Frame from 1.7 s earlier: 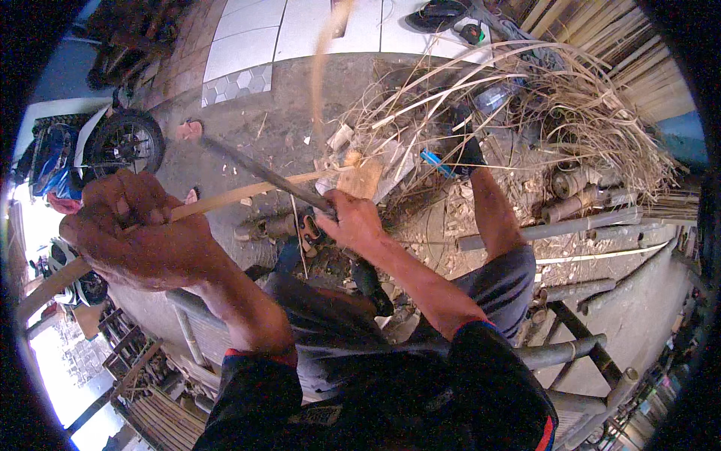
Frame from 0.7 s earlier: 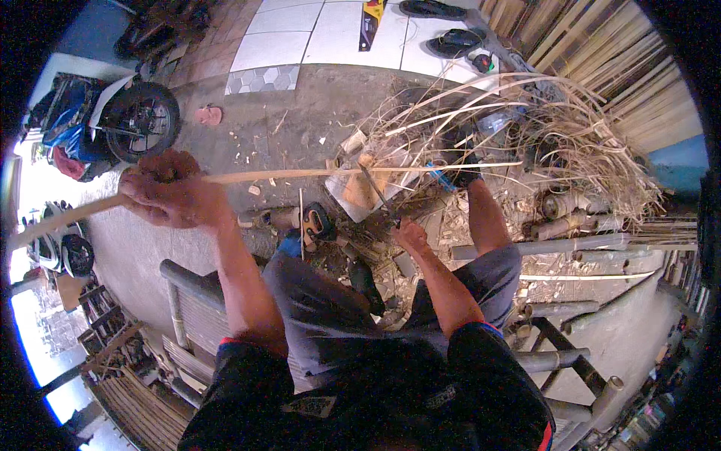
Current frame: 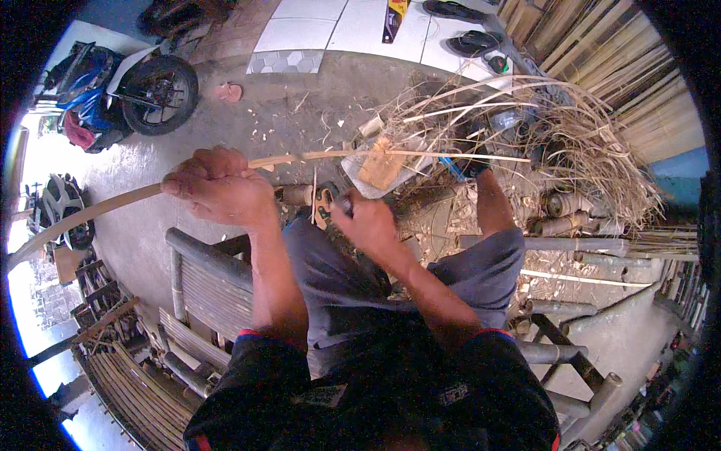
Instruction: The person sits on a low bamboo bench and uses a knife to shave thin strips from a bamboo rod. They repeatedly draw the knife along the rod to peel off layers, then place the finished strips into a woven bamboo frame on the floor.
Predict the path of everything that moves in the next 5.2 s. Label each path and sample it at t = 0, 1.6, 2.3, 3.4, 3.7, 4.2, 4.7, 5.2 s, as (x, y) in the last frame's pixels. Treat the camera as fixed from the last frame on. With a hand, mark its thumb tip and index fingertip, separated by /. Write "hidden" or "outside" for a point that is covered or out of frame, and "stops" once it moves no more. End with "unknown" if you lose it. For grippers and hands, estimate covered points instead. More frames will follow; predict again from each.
long knife with black handle: (321, 186) (366, 188) (320, 199) (395, 166) (376, 161) (459, 186) (403, 206) (474, 187)
long pale bamboo strip: (203, 178) (213, 158) (223, 171) (204, 148) (239, 221) (404, 255) (421, 235) (414, 270)
left hand: (172, 167)/(204, 164) (171, 157)/(214, 147) (154, 194)/(219, 174) (164, 135)/(204, 142) (159, 254)/(195, 248) (373, 291)/(372, 277) (424, 239)/(422, 244) (394, 302)/(407, 291)
right hand: (337, 206)/(350, 199) (365, 208)/(379, 201) (341, 214)/(354, 203) (412, 192)/(422, 197) (374, 193)/(366, 201) (440, 214)/(435, 218) (442, 253)/(454, 245) (478, 215)/(491, 211)

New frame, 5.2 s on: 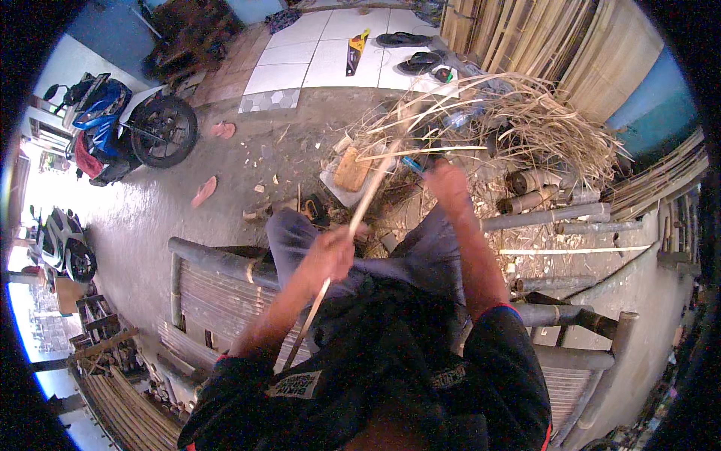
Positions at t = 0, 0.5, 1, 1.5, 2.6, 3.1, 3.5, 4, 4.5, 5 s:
long knife with black handle: (406, 158) (412, 126) (410, 153) (509, 138) (372, 179) (406, 172) (388, 158) (350, 195) (414, 155) (416, 156)
long pale bamboo strip: (358, 214) (354, 228) (353, 231) (345, 227) (368, 226) (363, 224) (354, 226) (348, 239) (346, 242) (275, 272)
left hand: (347, 244)/(358, 236) (318, 288)/(333, 283) (301, 314)/(317, 310) (288, 319)/(302, 317) (379, 204)/(380, 210) (364, 218)/(374, 217) (360, 215)/(373, 208) (353, 221)/(364, 221) (347, 245)/(356, 231) (290, 258)/(290, 248)
right hand: (416, 179)/(428, 175) (439, 161)/(453, 160) (448, 166)/(461, 167) (492, 168)/(493, 174) (412, 212)/(418, 200) (425, 192)/(435, 187) (423, 182)/(436, 176) (393, 223)/(403, 214) (428, 179)/(440, 177) (411, 171)/(411, 180)

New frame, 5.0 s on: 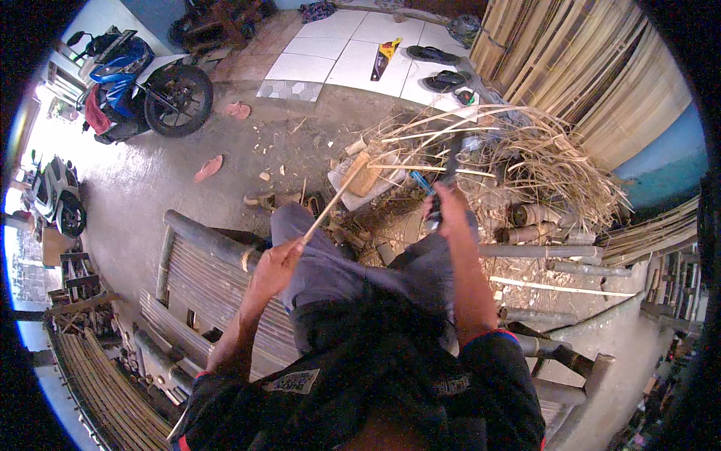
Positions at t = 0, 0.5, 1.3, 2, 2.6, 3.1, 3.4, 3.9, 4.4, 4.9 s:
long knife with black handle: (448, 175) (399, 209) (230, 284) (226, 280) (224, 283) (224, 283) (225, 284) (228, 282) (226, 280) (213, 290)
long pale bamboo strip: (287, 257) (250, 259) (190, 300) (230, 300) (243, 305) (248, 321) (273, 339) (267, 336) stops
left hand: (306, 247)/(307, 237) (258, 243)/(255, 254) (202, 307)/(196, 310) (294, 350)/(285, 341) (248, 315)/(245, 324) (250, 337)/(257, 339) (280, 353)/(287, 354) (271, 352)/(279, 351) (260, 337)/(264, 342) (260, 338)/(266, 345)
right hand: (441, 187)/(438, 196) (393, 219)/(397, 217) (269, 293)/(259, 274) (266, 287)/(249, 264) (264, 281)/(250, 261) (261, 283)/(251, 264) (259, 289)/(252, 272) (261, 281)/(258, 266) (261, 280)/(255, 262) (261, 303)/(245, 292)

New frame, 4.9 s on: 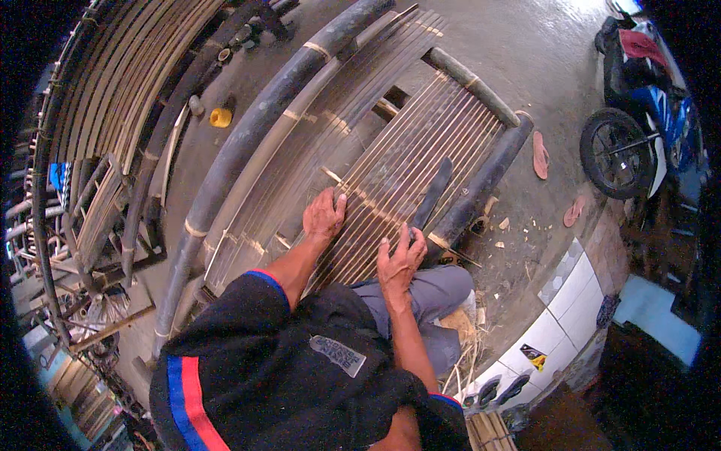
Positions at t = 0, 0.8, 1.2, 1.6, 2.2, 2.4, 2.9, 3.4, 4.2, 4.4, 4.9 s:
long pale bamboo strip: (345, 184) (332, 213) (326, 220) (335, 220) (330, 215) (333, 206) stops
small short stick: hidden hidden hidden hidden hidden hidden (228, 285) (248, 301) (252, 308) (247, 310) (246, 299)
left hand: (344, 197)/(332, 191) (284, 288)/(270, 281) (273, 287)/(264, 291) (280, 288)/(272, 294) (276, 288)/(263, 288) (250, 289)/(235, 291) (238, 288)/(234, 295) (258, 300)/(248, 302) (259, 308)/(249, 307) (252, 313)/(242, 305) (223, 300)/(235, 304)
right hand: (389, 242)/(409, 225) (321, 250)/(314, 231) (305, 245)/(302, 230) (308, 247)/(309, 234) (307, 240)/(303, 226) (333, 237)/(330, 221) (362, 237)/(363, 227) (364, 229)/(367, 222) (364, 233)/(367, 228) stops

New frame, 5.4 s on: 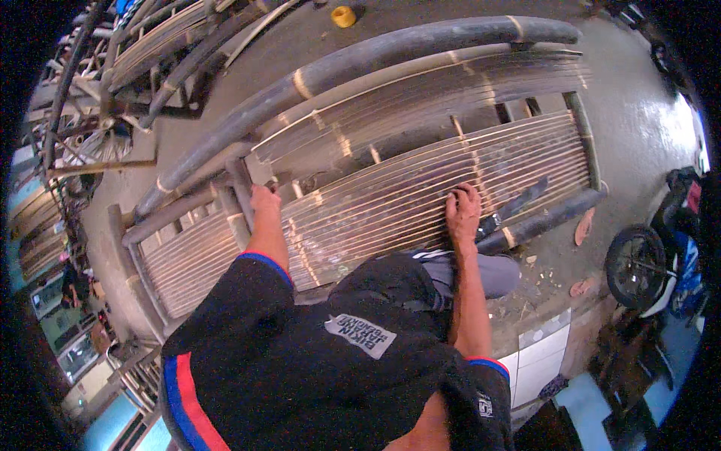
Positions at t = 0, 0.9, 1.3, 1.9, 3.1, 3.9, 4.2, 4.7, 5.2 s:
small short stick: (274, 186) (273, 202) (273, 208) (291, 204) (358, 154) hidden hidden hidden hidden
left hand: (274, 187)/(265, 189) (263, 200)/(259, 202) (264, 198)/(263, 200) (287, 205)/(279, 202) (350, 171)/(346, 160) (377, 190)/(370, 166) (452, 171)/(453, 144) (445, 136)/(446, 120) (433, 118)/(440, 109)
right hand: (453, 196)/(457, 192) (452, 195)/(456, 192) (452, 194)/(458, 190) (457, 191)/(462, 191) (458, 195)/(461, 193) (470, 199)/(480, 191) (482, 222)/(503, 218) (473, 224)/(507, 217) (476, 225)/(511, 219)

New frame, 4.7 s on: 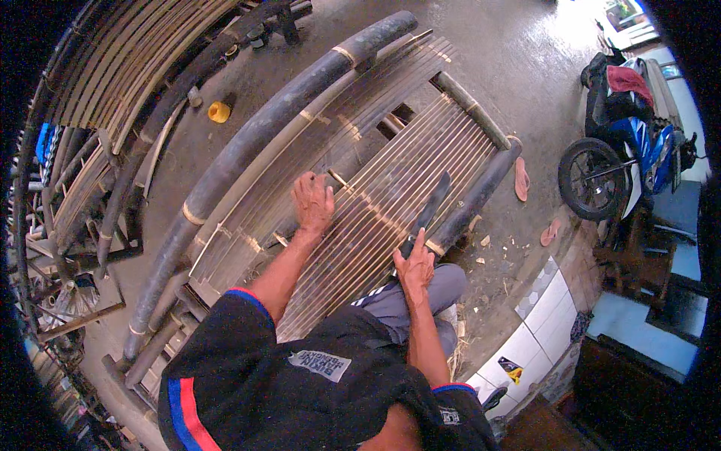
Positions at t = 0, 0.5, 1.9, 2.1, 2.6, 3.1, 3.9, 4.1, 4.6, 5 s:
long knife with black handle: (425, 216) (428, 210) (463, 368) (412, 387) (380, 389) (392, 383) (422, 384) (424, 391) (513, 427) (492, 405)
long dark-skinned bamboo strip: (309, 184) (313, 172) (634, 239) (600, 332) (557, 368) (540, 416) (538, 433) (537, 424) outside outside
left hand: (331, 191)/(324, 177) (315, 180)/(316, 169) (667, 233)/(666, 227) (638, 338)/(650, 312) (555, 382)/(550, 370) (569, 424)/(555, 412) (575, 448)/(570, 439) (581, 442)/(584, 435) outside outside
right hand: (396, 252)/(425, 229) (399, 252)/(429, 228) (430, 360)/(434, 353) (391, 371)/(392, 366) (366, 373)/(361, 368) (372, 368)/(364, 364) (399, 374)/(398, 374) (411, 384)/(410, 381) (461, 427)/(466, 420) (460, 407)/(465, 402)

